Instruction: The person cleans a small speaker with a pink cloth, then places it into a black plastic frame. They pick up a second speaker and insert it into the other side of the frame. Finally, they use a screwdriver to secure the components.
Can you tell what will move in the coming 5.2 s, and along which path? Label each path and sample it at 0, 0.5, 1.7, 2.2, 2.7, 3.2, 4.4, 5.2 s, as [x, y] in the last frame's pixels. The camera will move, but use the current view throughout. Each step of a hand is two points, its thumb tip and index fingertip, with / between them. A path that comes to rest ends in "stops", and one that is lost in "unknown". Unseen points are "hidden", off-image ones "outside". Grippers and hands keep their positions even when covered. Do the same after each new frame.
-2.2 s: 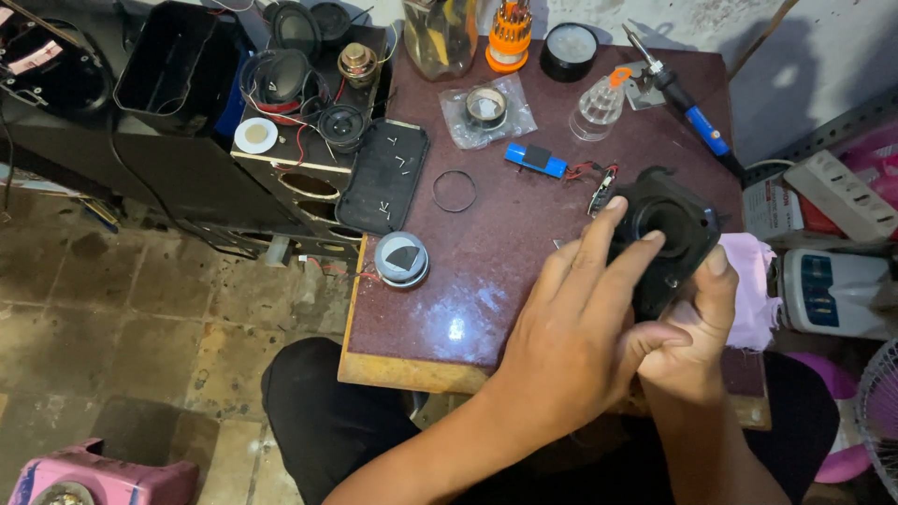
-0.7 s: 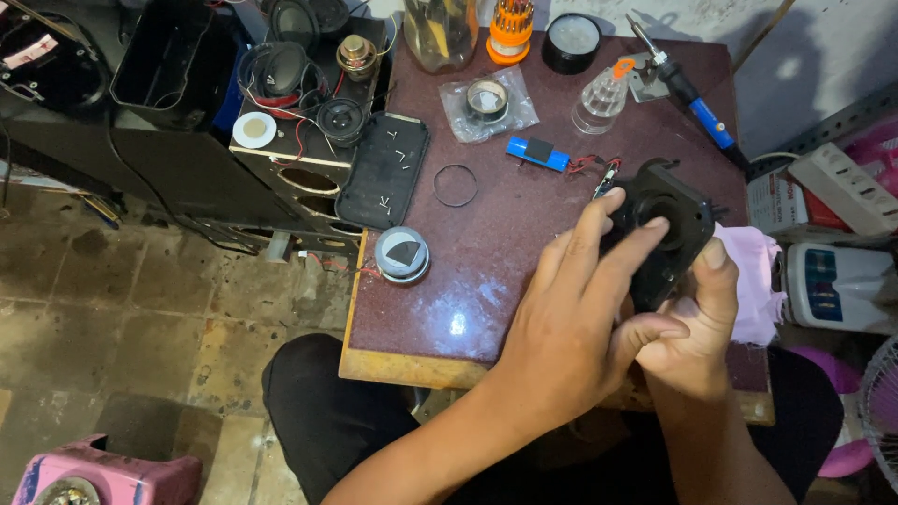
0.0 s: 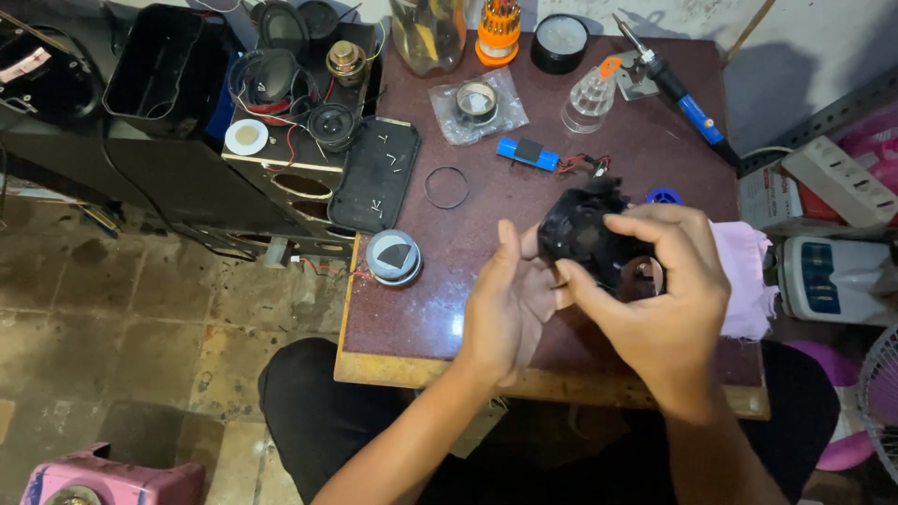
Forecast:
black plastic speaker frame: [600, 250] [591, 250] [592, 254] [590, 251] [596, 249] [582, 252] [613, 283] [572, 280]
left hand: [503, 226]/[581, 218] [526, 228]/[545, 247] [527, 230]/[563, 224] [529, 229]/[566, 232] [529, 232]/[577, 231] [564, 255]/[569, 230] [585, 264]/[596, 226] [565, 244]/[565, 236]
right hand: [572, 254]/[614, 221] [555, 258]/[600, 222] [556, 256]/[602, 223] [558, 257]/[600, 222] [562, 256]/[606, 223] [563, 255]/[589, 234] [619, 265]/[632, 226] [589, 265]/[600, 216]

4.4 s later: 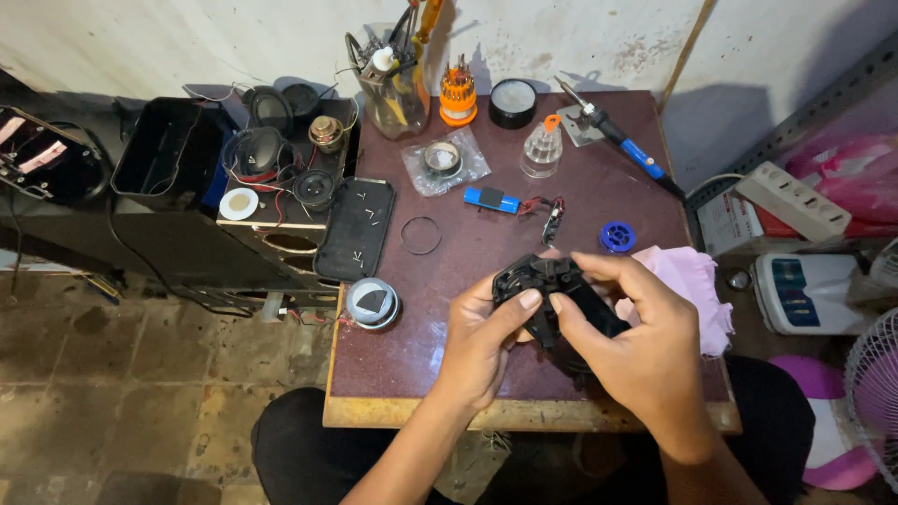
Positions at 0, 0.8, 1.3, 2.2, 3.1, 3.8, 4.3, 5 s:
black plastic speaker frame: [558, 311] [528, 311] [498, 319] stops
small metal screwdriver bit: hidden hidden hidden [462, 62] [461, 236] [459, 60] [456, 67] hidden
left hand: [537, 296]/[547, 262] [521, 280]/[522, 272] [490, 279]/[467, 253] [489, 280]/[466, 258] [477, 258]/[471, 253] stops
right hand: [565, 295]/[571, 260] [545, 297]/[550, 252] [521, 304]/[525, 268] [455, 55]/[460, 59] [464, 224]/[456, 223] [456, 44]/[453, 57] [454, 54]/[452, 65] [457, 55]/[455, 66]

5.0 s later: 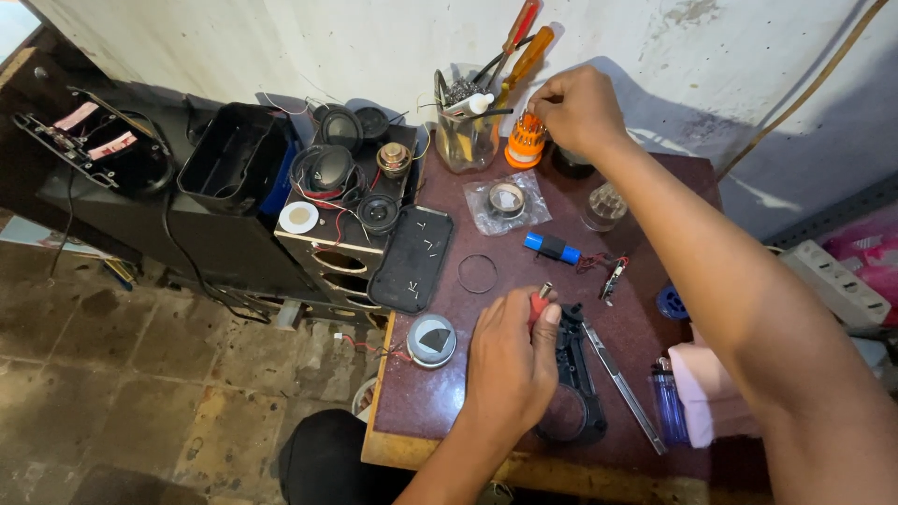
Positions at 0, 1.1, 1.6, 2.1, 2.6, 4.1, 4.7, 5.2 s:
red-handled screwdriver: [537, 306] [538, 308] [538, 305] [538, 308] [536, 310] hidden hidden [592, 331]
small metal screwdriver bit: hidden [528, 122] [539, 125] [552, 292] [552, 289] hidden hidden hidden
tiny silver screw: hidden hidden hidden hidden hidden [409, 285] [477, 294] [557, 304]
left hand: [551, 312]/[548, 302] [552, 312]/[548, 307] [550, 312]/[548, 300] [550, 311]/[544, 313] [551, 315]/[541, 322] [547, 330]/[552, 335] [530, 317]/[558, 323] [551, 308]/[548, 308]
right hand: [535, 102]/[531, 112] [541, 124]/[531, 130] [546, 116]/[546, 124] [554, 280]/[549, 280] [550, 302]/[526, 277] [421, 278]/[435, 277] [482, 248]/[486, 239] [570, 305]/[583, 317]

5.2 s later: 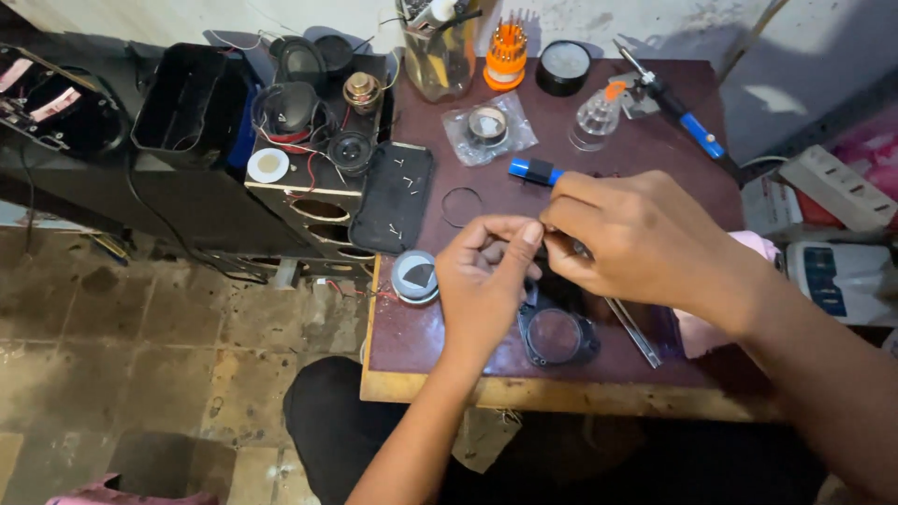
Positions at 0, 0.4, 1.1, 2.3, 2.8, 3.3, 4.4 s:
red-handled screwdriver: [578, 248] [585, 253] [625, 273] [628, 269] [614, 273] hidden [563, 276]
tiny silver screw: [540, 224] [537, 237] [547, 244] [559, 242] hidden hidden hidden
left hand: [535, 230]/[532, 231] [535, 233]/[539, 238] [537, 229]/[540, 243] [553, 243]/[554, 245] [536, 268]/[554, 249] [533, 277]/[545, 259] [535, 277]/[539, 254]
right hand: [553, 224]/[567, 234] [552, 228]/[557, 236] [586, 269]/[575, 243] [586, 261]/[564, 237] [601, 281]/[573, 282] [573, 290]/[582, 293] [570, 288]/[580, 277]

